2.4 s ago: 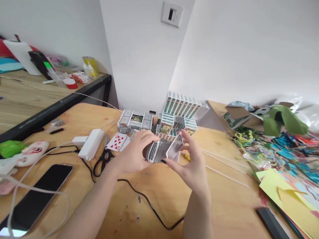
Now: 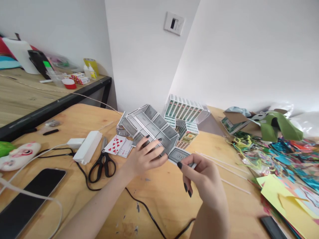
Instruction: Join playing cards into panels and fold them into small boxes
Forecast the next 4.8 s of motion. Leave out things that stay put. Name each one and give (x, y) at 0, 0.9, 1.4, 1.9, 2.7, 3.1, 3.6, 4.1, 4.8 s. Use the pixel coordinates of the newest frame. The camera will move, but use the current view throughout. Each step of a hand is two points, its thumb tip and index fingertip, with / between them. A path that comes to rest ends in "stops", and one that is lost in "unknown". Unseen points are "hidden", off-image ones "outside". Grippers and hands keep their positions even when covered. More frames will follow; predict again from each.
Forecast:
open box made of grey-backed playing cards: (149, 130) (142, 127) (145, 128) (145, 129) (165, 167) (168, 169) (166, 169) (164, 170) (165, 166)
nine of hearts playing card: (181, 158) (180, 154) (184, 158) (186, 154) (183, 143) (184, 144) (180, 143) stops
left hand: (158, 154)/(164, 158) (156, 150)/(163, 152) (159, 155)/(165, 155) (162, 156)/(168, 156) (168, 185)/(168, 153) (168, 183)/(168, 147) (167, 180)/(166, 144) (167, 175)/(164, 143) (165, 176)/(164, 143)
right hand: (178, 164)/(182, 168) (172, 158)/(180, 142) (176, 162)/(192, 141) (177, 159)/(191, 139) (183, 151)/(192, 142) (182, 149)/(186, 147) (178, 149)/(178, 149) (174, 151)/(172, 150) (175, 154)/(172, 152)

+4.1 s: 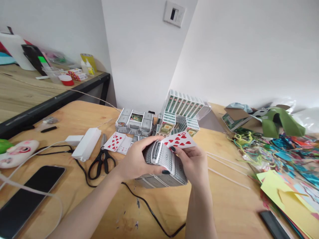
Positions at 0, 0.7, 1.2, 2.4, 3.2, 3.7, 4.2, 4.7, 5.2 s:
open box made of grey-backed playing cards: (163, 166) (164, 163) (163, 164) (150, 174) (155, 139) (167, 151) (165, 154) stops
nine of hearts playing card: (179, 141) (179, 140) (181, 142) (162, 149) (152, 122) (155, 120) (145, 126) (145, 129) (147, 131)
left hand: (167, 171)/(164, 139) (165, 172)/(163, 139) (166, 181)/(167, 147) (160, 163)/(156, 141) (157, 147)/(142, 126) (161, 147)/(154, 134) (145, 135)/(146, 139) (142, 140)/(141, 149) (145, 141)/(149, 142)
right hand: (174, 147)/(172, 147) (175, 150)/(172, 148) (171, 156)/(170, 153) (157, 178)/(159, 148) (176, 145)/(175, 136) (180, 145)/(181, 131) (173, 156)/(178, 137) (173, 160)/(179, 140) (176, 158)/(180, 139)

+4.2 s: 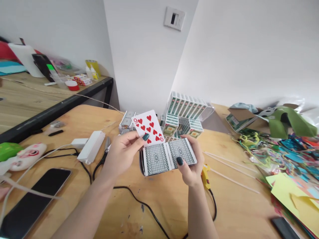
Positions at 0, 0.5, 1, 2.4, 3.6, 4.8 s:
open box made of grey-backed playing cards: (168, 157) (167, 159) (169, 159) (171, 164) (158, 152) (158, 151)
nine of hearts playing card: (149, 128) (148, 132) (150, 133) (149, 141) (138, 140) (140, 140)
left hand: (149, 138)/(150, 141) (146, 142)/(145, 151) (149, 143)/(153, 145) (158, 155)/(161, 153) (146, 140)/(144, 149) (145, 139)/(148, 148)
right hand: (177, 158)/(181, 139) (177, 162)/(182, 142) (180, 161)/(184, 141) (184, 154)/(180, 136) (147, 167)/(152, 142) (148, 165)/(152, 143)

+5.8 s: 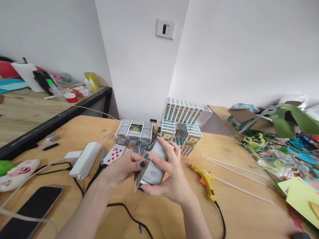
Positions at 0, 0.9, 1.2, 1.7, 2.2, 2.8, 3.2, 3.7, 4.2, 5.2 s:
open box made of grey-backed playing cards: (154, 164) (154, 155) (151, 146) (154, 152) (154, 149) (155, 148) (155, 149) (157, 150) (155, 151) (152, 154)
nine of hearts playing card: (140, 158) (153, 171) (157, 159) (162, 165) (163, 165) (168, 162) (167, 163) (171, 163) (171, 164) (169, 168)
right hand: (142, 185)/(146, 157) (141, 197)/(167, 137) (159, 161)/(166, 155) (165, 156)/(172, 167) (167, 156)/(176, 169) (172, 154)/(177, 166) (174, 156)/(177, 168) (176, 156)/(180, 167) (178, 154)/(181, 166) (176, 158)/(177, 170)

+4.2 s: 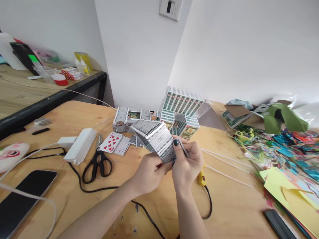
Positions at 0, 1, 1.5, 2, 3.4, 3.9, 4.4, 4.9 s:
open box made of grey-backed playing cards: (155, 139) (152, 141) (146, 139) (149, 141) (187, 143) (195, 144) (193, 144) (197, 144)
nine of hearts playing card: (170, 151) (168, 154) (163, 153) (148, 174) hidden hidden hidden hidden
left hand: (174, 162)/(164, 173) (171, 162)/(161, 176) (156, 149)/(156, 158) (146, 163)/(152, 169) (148, 146)/(145, 156) (147, 143)/(156, 139) (152, 141)/(151, 135) (154, 143)/(159, 131)
right hand: (177, 142)/(179, 153) (175, 146)/(176, 156) (174, 142)/(172, 151) (177, 136)/(171, 133) (209, 139)/(206, 132) (214, 141)/(216, 134) (212, 140)/(212, 134) (216, 141)/(217, 134)

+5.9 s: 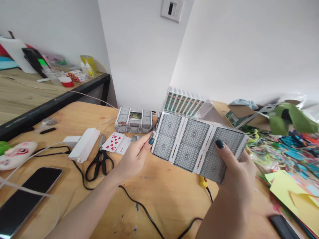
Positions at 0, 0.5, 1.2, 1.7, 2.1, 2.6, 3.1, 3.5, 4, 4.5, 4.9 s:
left hand: (153, 141)/(157, 130) (153, 141)/(156, 129) (148, 145)/(153, 136) (152, 145)/(153, 138) (152, 148)/(153, 140) (156, 149)/(157, 140) (158, 144)/(158, 134) (156, 142)/(159, 134) (155, 139)/(157, 132) (154, 141)/(157, 133) (152, 142)/(156, 133)
right hand: (216, 141)/(220, 138) (216, 141)/(219, 138) (213, 143)/(217, 136) (215, 143)/(218, 137) (216, 143)/(220, 140) (218, 144)/(221, 143) (217, 144)/(221, 142) (216, 142)/(219, 140) (208, 139)/(213, 140) (211, 140)/(215, 140) (211, 141)/(215, 137)

